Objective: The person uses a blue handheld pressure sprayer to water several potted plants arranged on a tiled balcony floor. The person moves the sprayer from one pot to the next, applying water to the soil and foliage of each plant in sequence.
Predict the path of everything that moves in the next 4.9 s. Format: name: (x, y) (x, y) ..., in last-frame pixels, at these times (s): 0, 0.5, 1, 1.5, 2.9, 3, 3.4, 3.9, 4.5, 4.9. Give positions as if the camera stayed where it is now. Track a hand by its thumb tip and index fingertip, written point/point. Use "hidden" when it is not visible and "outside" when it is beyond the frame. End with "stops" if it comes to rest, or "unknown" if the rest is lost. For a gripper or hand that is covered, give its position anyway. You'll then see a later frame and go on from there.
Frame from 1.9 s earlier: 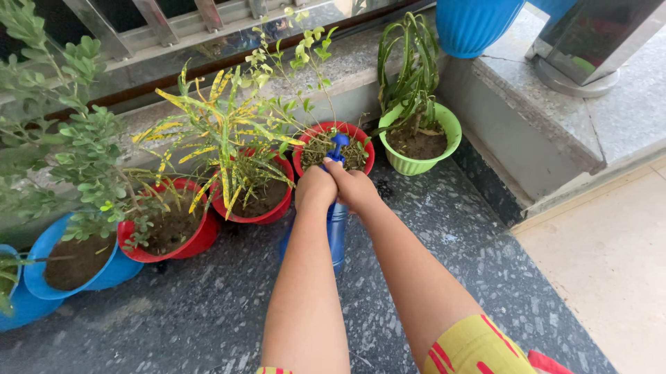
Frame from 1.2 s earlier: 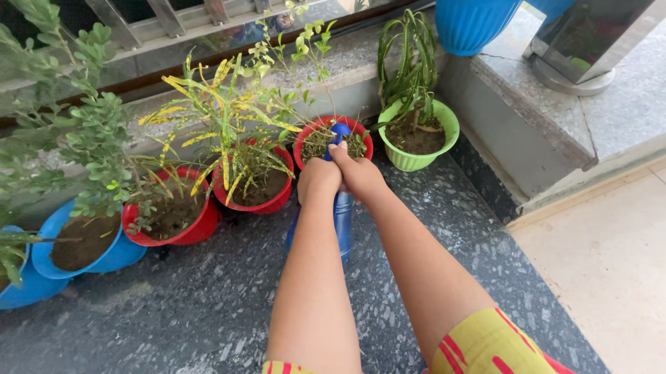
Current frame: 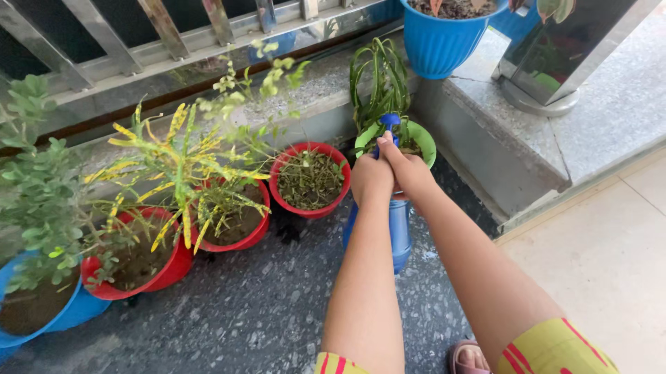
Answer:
blue pressure sprayer: (394, 208) (392, 189) (438, 96) (457, 95) (451, 101) (452, 101) (455, 101) (449, 103) stops
left hand: (386, 136)/(384, 163) (398, 112)/(393, 149) outside/(438, 48) outside/(466, 6) outside/(464, 17) outside/(458, 13) outside/(457, 14) outside/(461, 23) outside/(460, 24) outside/(456, 14)
right hand: (384, 139)/(380, 165) (391, 116)/(391, 146) (472, 14)/(440, 19) outside outside outside outside outside outside outside

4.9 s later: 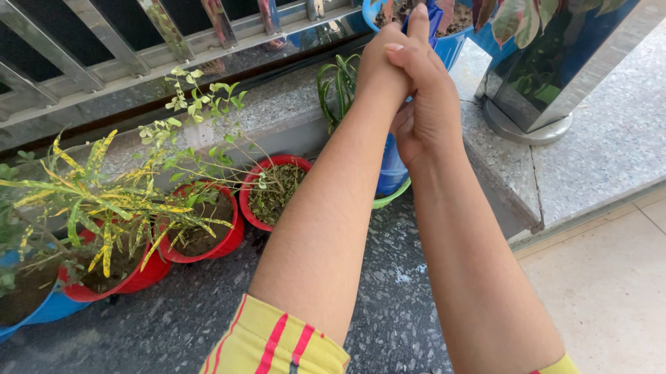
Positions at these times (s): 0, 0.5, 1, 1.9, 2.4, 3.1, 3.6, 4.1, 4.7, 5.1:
left hand: (420, 9)/(413, 48) (422, 12)/(412, 62) (424, 8)/(409, 54) (420, 17)/(409, 55) (418, 16)/(412, 50) (422, 14)/(406, 58) (412, 23)/(407, 58) (419, 23)/(408, 60) (416, 31)/(404, 66) (416, 26)/(400, 64)
right hand: (400, 52)/(399, 26) (400, 51)/(393, 37) (400, 54)/(395, 40) (396, 56)/(393, 37) (395, 55)/(391, 38) (396, 57)/(390, 43) (393, 61)/(393, 38) (393, 62)/(391, 46) (391, 64)/(389, 51) (386, 64)/(385, 53)

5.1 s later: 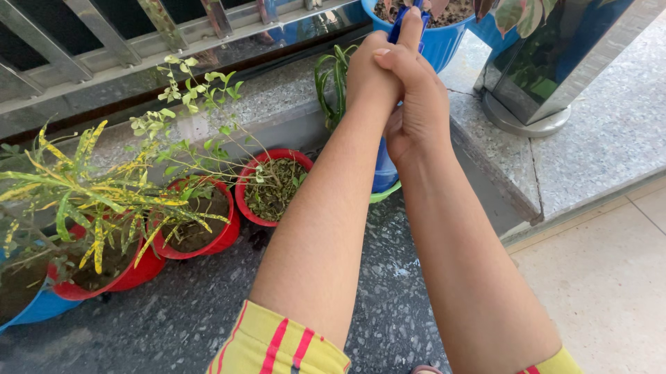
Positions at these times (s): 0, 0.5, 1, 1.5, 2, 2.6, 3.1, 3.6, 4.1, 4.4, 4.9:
blue pressure sprayer: (383, 148) (383, 148) (379, 152) (366, 196) (327, 230) (336, 230) (334, 235) (339, 233) (337, 232) (339, 229) (342, 228)
left hand: (416, 18)/(398, 57) (414, 13)/(404, 57) (410, 12)/(403, 48) (364, 77)/(372, 118) (337, 157)/(333, 170) (344, 155)/(341, 166) (340, 157)/(336, 177) (348, 167)/(342, 179) (348, 169)/(347, 186) (349, 167)/(346, 187) (352, 168)/(351, 183)
right hand: (387, 56)/(385, 45) (386, 50)/(384, 41) (381, 48)/(382, 36) (337, 112)/(350, 109) (309, 163)/(318, 168) (319, 161)/(327, 172) (316, 160)/(321, 177) (325, 161)/(326, 173) (323, 168)/(334, 185) (327, 164)/(333, 185) (329, 162)/(342, 187)

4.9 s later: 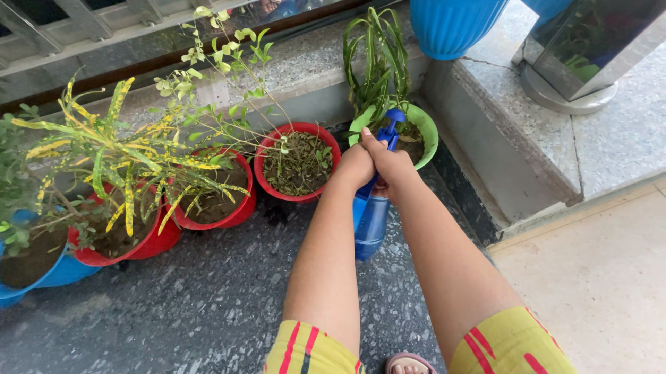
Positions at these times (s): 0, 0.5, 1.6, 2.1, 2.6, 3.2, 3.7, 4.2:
blue pressure sprayer: (373, 202) (377, 201) (391, 201) (388, 197) (379, 196) (371, 202) (381, 203) (383, 203)
left hand: (385, 138)/(381, 154) (389, 142)/(381, 153) (401, 132)/(392, 159) (396, 137)/(387, 154) (387, 136)/(382, 155) (380, 145)/(381, 167) (388, 144)/(380, 160) (391, 142)/(380, 163)
right hand: (364, 130)/(373, 158) (367, 133)/(375, 159) (387, 124)/(392, 161) (385, 127)/(388, 158) (384, 130)/(381, 155) (374, 139)/(374, 165) (388, 133)/(380, 165) (394, 131)/(384, 166)

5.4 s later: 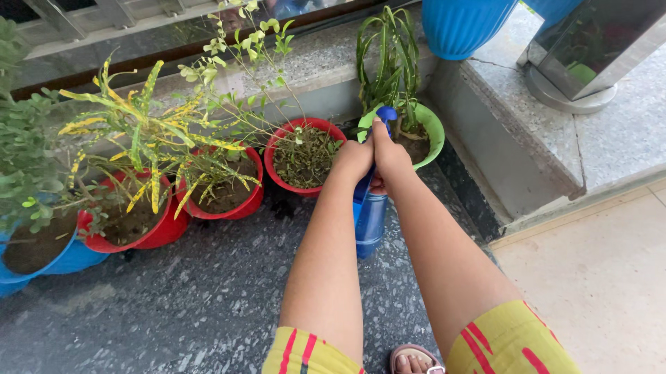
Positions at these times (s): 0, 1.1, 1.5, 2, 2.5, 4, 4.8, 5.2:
blue pressure sprayer: (369, 197) (289, 214) (294, 215) (299, 213) (299, 212) (298, 217) (309, 219) (308, 217)
left hand: (375, 132)/(364, 154) (287, 145)/(284, 168) (290, 155)/(291, 170) (299, 148)/(294, 169) (298, 149)/(290, 169) (295, 157)/(293, 174) (307, 164)/(303, 174) (304, 151)/(301, 169)
right hand: (376, 121)/(370, 162) (283, 135)/(285, 180) (284, 143)/(289, 180) (295, 140)/(298, 181) (294, 137)/(294, 181) (290, 144)/(292, 183) (303, 149)/(305, 185) (297, 142)/(299, 184)

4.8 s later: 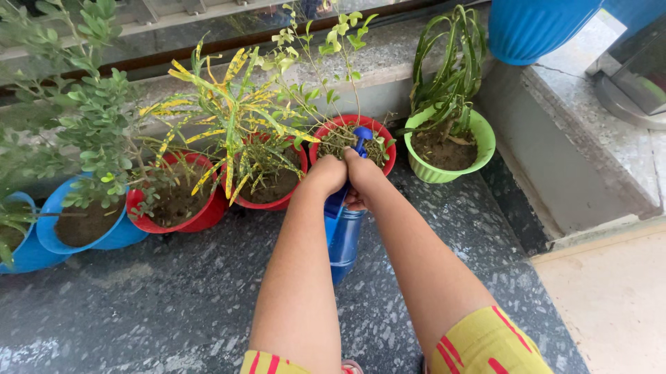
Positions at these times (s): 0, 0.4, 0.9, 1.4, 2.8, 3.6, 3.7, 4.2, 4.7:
blue pressure sprayer: (343, 215) (343, 213) (352, 211) (360, 214) (337, 226) (340, 222) (330, 226) (275, 237) (270, 238)
left hand: (346, 160)/(339, 170) (346, 147)/(338, 165) (351, 152)/(347, 163) (359, 155)/(353, 170) (342, 174)/(337, 186) (341, 164)/(334, 181) (329, 164)/(324, 182) (277, 176)/(273, 186) (276, 179)/(268, 192)
right hand: (346, 145)/(343, 181) (342, 137)/(338, 179) (350, 138)/(347, 175) (358, 142)/(356, 179) (337, 166)/(334, 192) (338, 153)/(333, 184) (324, 152)/(322, 187) (272, 163)/(274, 197) (261, 174)/(265, 206)

